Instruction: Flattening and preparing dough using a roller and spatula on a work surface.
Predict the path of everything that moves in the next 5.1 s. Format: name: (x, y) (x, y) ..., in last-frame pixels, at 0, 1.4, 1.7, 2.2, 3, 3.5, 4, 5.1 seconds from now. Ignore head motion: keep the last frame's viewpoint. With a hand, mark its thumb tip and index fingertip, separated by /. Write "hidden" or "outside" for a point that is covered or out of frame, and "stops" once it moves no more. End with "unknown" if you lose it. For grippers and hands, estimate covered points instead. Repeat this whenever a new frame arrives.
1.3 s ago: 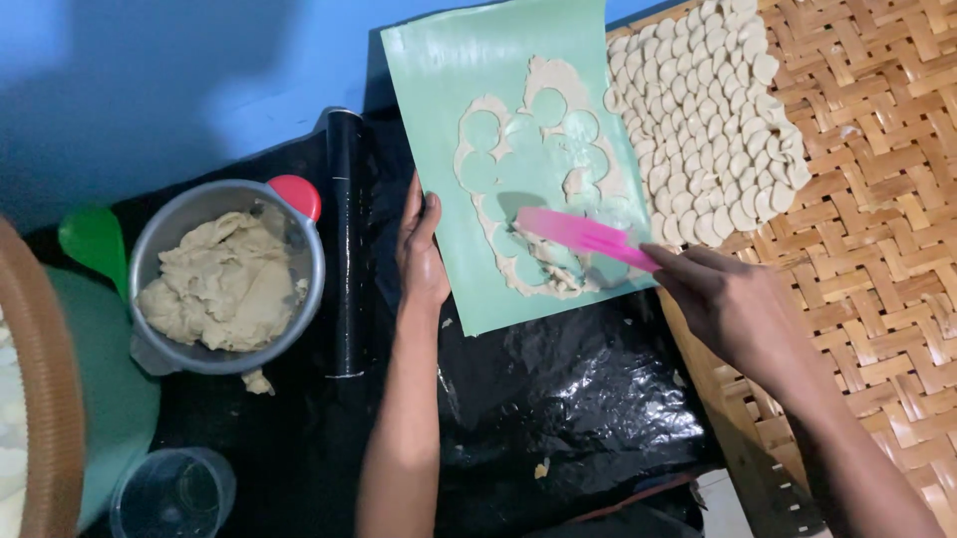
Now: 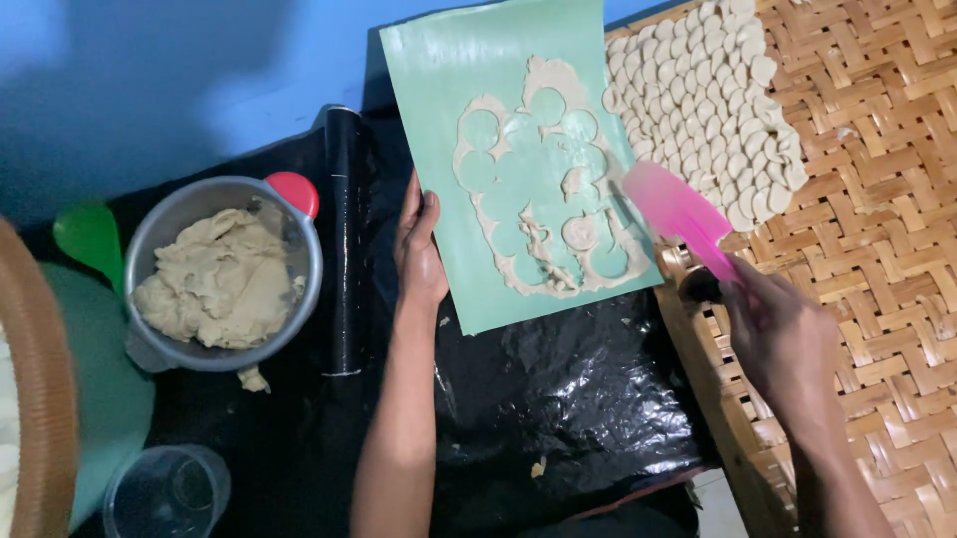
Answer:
green plastic sheet: (514, 160) (513, 159) (513, 160) (514, 159) (514, 160) (516, 168) (527, 172) (529, 180)
pink spatula: (697, 229) (642, 292) (669, 254) (656, 250) (682, 256) (646, 253) (836, 143) (830, 144)
leftover dough piece: (541, 187) (541, 187) (541, 187) (542, 188) (543, 188) (547, 189) (566, 193) (563, 194)
small round dough cutout: (580, 232) (579, 233) (580, 234) (581, 235) (581, 235) (579, 225) (792, 81) hidden
right hand: (724, 285)/(728, 257) (728, 337)/(705, 300) (735, 300)/(722, 274) (722, 297)/(711, 267) (722, 301)/(728, 276) (708, 304)/(704, 285) (844, 208)/(842, 201) (849, 207)/(861, 195)

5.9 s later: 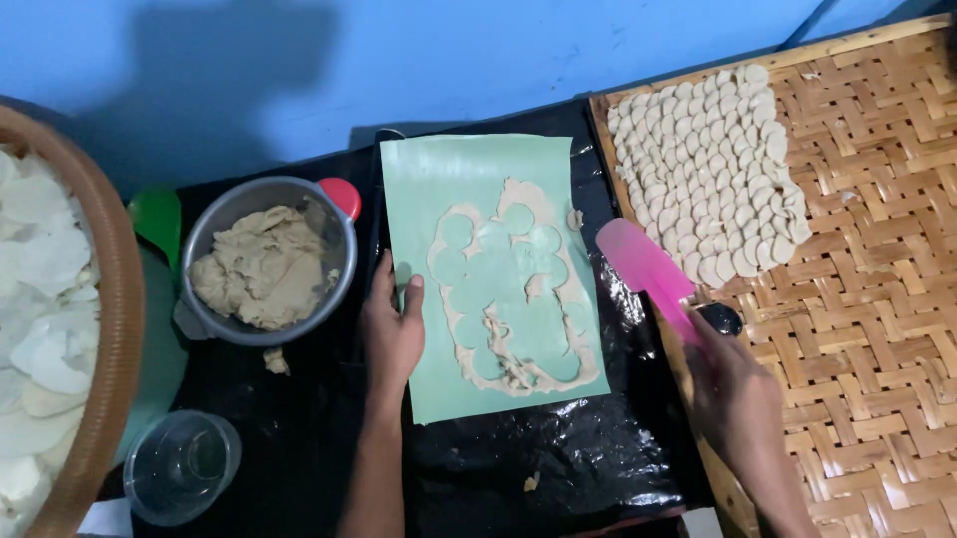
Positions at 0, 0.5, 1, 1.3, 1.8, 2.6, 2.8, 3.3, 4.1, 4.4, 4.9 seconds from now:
pink spatula: (658, 279) (624, 259) (619, 275) (615, 299) (646, 376) (585, 317) (646, 349) (597, 258) (556, 297) (605, 237) (488, 272)
leftover dough piece: (511, 291) (513, 294) (509, 294) (509, 294) (509, 294) (492, 295) (505, 296) (506, 289) (496, 289) (502, 293) (488, 313)
left hand: (417, 279)/(394, 248) (446, 344)/(403, 312) (440, 372)/(397, 338) (432, 407)/(397, 383) (425, 409)/(420, 396) (433, 405)/(429, 388) (435, 410)/(431, 388) (439, 408)/(434, 389) (427, 394)/(426, 375) stops
right hand: (690, 349)/(699, 315) (641, 330)/(647, 288) (644, 340)/(645, 305) (656, 370)/(648, 327) (694, 449)/(686, 404) (632, 397)/(617, 350) (700, 419)/(700, 385) (628, 312)/(633, 293) (611, 355)/(598, 313) (637, 293)/(635, 261) (544, 283)/(518, 258)

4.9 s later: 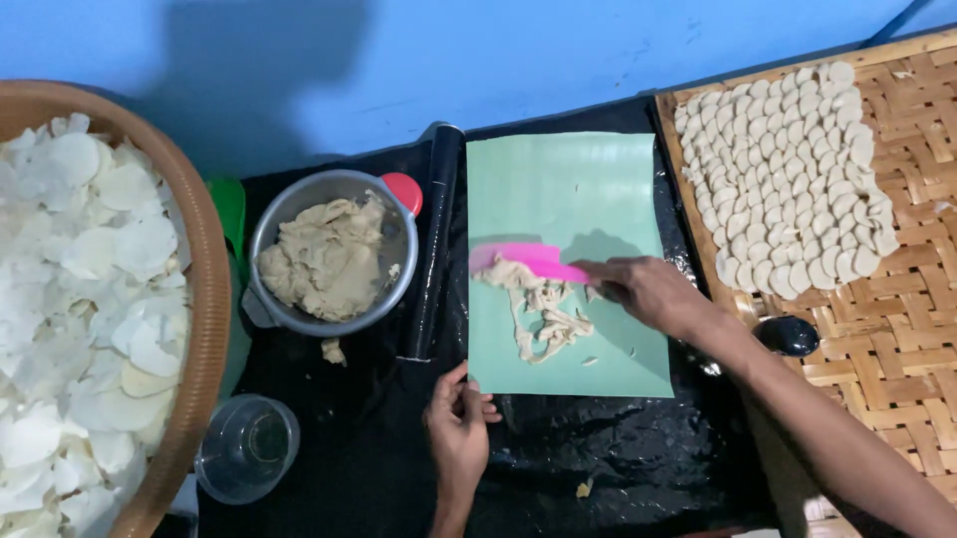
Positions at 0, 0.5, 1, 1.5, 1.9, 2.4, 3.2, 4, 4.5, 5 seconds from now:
pink spatula: (541, 265) (707, 300) (700, 317) (650, 382) (601, 352) (631, 329) (631, 331) (746, 212) (734, 231) (723, 232)
black rolling pin: (432, 242) (432, 242) (432, 242) (432, 242) (432, 242) (432, 242) (432, 242) (443, 246) (557, 314) (553, 331)
leftover dough piece: (538, 306) (566, 322) (566, 322) (563, 322) (560, 324) (561, 322) (563, 336) (563, 336) (563, 336) (551, 334)
left hand: (473, 382)/(475, 364) (479, 379)/(481, 360) (485, 378)/(484, 359) (485, 375)/(485, 355) (484, 378)/(486, 358) (485, 372)/(486, 354) (489, 378)/(489, 360) (470, 309)/(423, 287) (483, 369)/(474, 321) (532, 358)/(495, 300)
right hand: (599, 278)/(572, 251) (751, 372)/(742, 325) (742, 388)/(741, 343) (703, 461)/(696, 429) (700, 443)/(651, 379) (681, 385)/(676, 359) (717, 435)/(680, 362) (752, 290)/(786, 253) (706, 306)/(730, 266) (604, 328)/(608, 277)

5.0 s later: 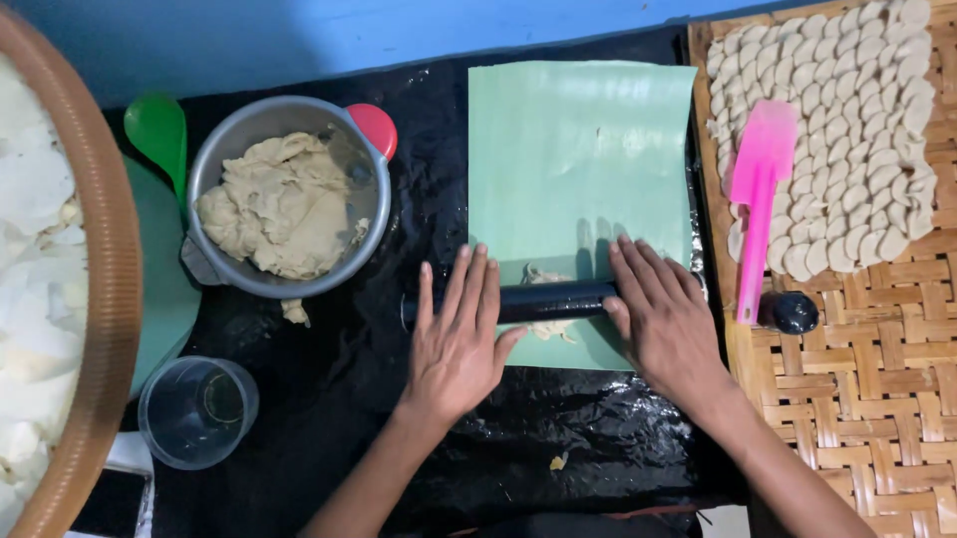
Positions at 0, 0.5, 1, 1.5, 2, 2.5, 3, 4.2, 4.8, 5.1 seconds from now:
black rolling pin: (550, 302) (558, 248) (559, 322) (559, 300) (559, 273) (566, 337) (553, 341) (559, 258) (562, 331) (558, 330)
leftover dough piece: (547, 303) (547, 298) (541, 292) (544, 290) (545, 257) (547, 307) (547, 307) (546, 283) (548, 302) (548, 302)
left hand: (524, 329)/(489, 263) (526, 237)/(489, 190) (517, 346)/(512, 300) (532, 282)/(503, 228) (526, 247)/(496, 191) (491, 361)/(508, 319) (499, 369)/(506, 328) (530, 207)/(489, 148) (495, 367)/(511, 316) (506, 364)/(504, 319)
right hand: (607, 302)/(617, 245) (615, 176)/(650, 136) (607, 317)/(615, 275) (601, 261)/(614, 206) (606, 227)/(630, 170) (610, 385)/(615, 339) (626, 409)/(604, 373) (608, 200)/(635, 145) (613, 365)/(632, 312) (618, 388)/(604, 343)

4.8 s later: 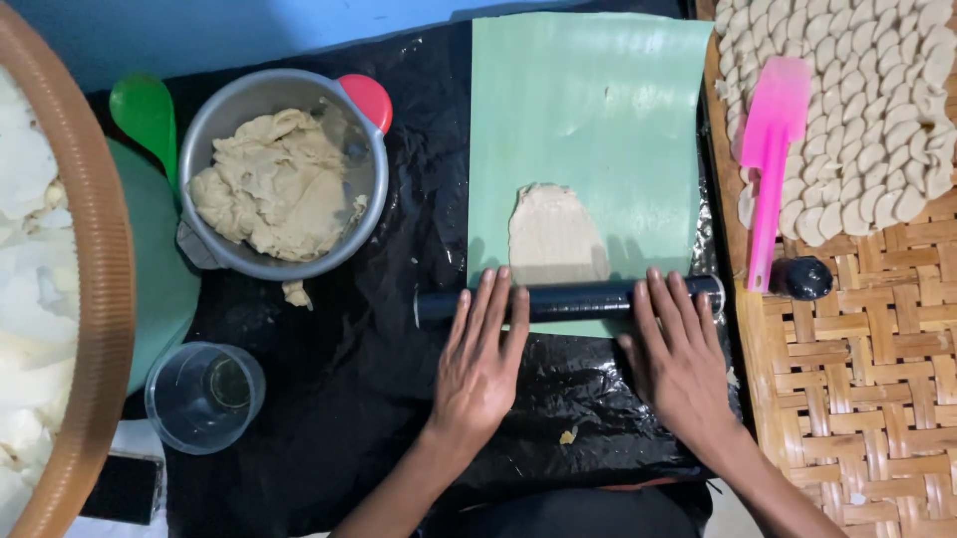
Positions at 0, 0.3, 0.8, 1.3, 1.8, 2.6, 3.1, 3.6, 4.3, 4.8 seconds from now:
black rolling pin: (570, 302) (567, 301) (569, 324) (563, 259) (572, 306) (568, 327) (560, 213) (569, 280) (562, 247) (558, 226)
leftover dough piece: (555, 248) (555, 248) (555, 248) (571, 280) (563, 274) (568, 283) stops
left hand: (502, 341)/(517, 288) (513, 336)/(511, 290) (505, 354)/(516, 305) (540, 215)/(499, 150) (539, 325)/(519, 267) (531, 351)/(527, 303) (521, 241)/(513, 178) (526, 325)/(518, 272) (547, 255)/(513, 188) (546, 211)/(506, 150)
right hand: (623, 336)/(642, 281) (628, 358)/(613, 313) (647, 357)/(643, 311) (609, 209)/(619, 151) (622, 318)/(641, 259) (643, 319)/(654, 281) (607, 206)/(627, 146) (626, 325)/(639, 274) (605, 244)/(630, 183) (601, 194)/(615, 134)

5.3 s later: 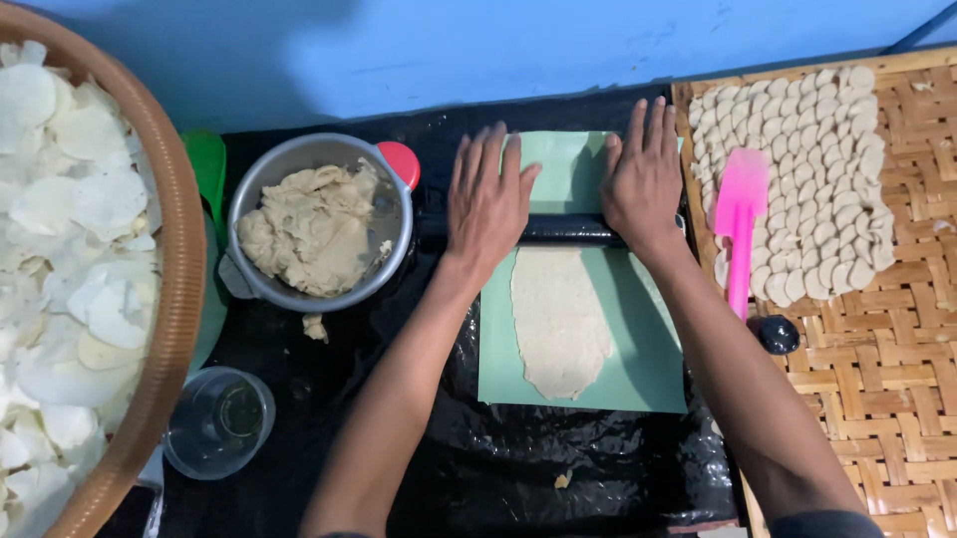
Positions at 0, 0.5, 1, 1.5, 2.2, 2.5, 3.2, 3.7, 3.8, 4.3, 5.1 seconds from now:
black rolling pin: (552, 229) (544, 211) (549, 250) (554, 275) (568, 357) (570, 365) (577, 369) (576, 357) (575, 372) (570, 291) (573, 347)
leftover dough piece: (559, 317) (555, 317) (559, 312) (558, 303) (555, 298) (555, 298) (556, 295) (554, 292) (554, 297) (563, 290) (550, 298)
left hand: (537, 169)/(514, 136) (532, 238)/(518, 187) (534, 289)/(512, 231) (536, 239)/(506, 193) (526, 405)/(535, 355) (533, 390)/(525, 341) (556, 384)/(528, 323) (559, 361)/(521, 301) (556, 390)/(524, 328) (554, 224)/(516, 169) (529, 389)/(517, 337)
right hand: (614, 136)/(646, 102) (608, 141)/(628, 103) (595, 238)/(618, 186) (601, 221)/(628, 174) (642, 375)/(649, 338) (631, 377)/(646, 335) (624, 368)/(640, 312) (622, 346)/(643, 291) (618, 376)/(643, 320) (621, 219)/(648, 172) (726, 284)/(779, 261)

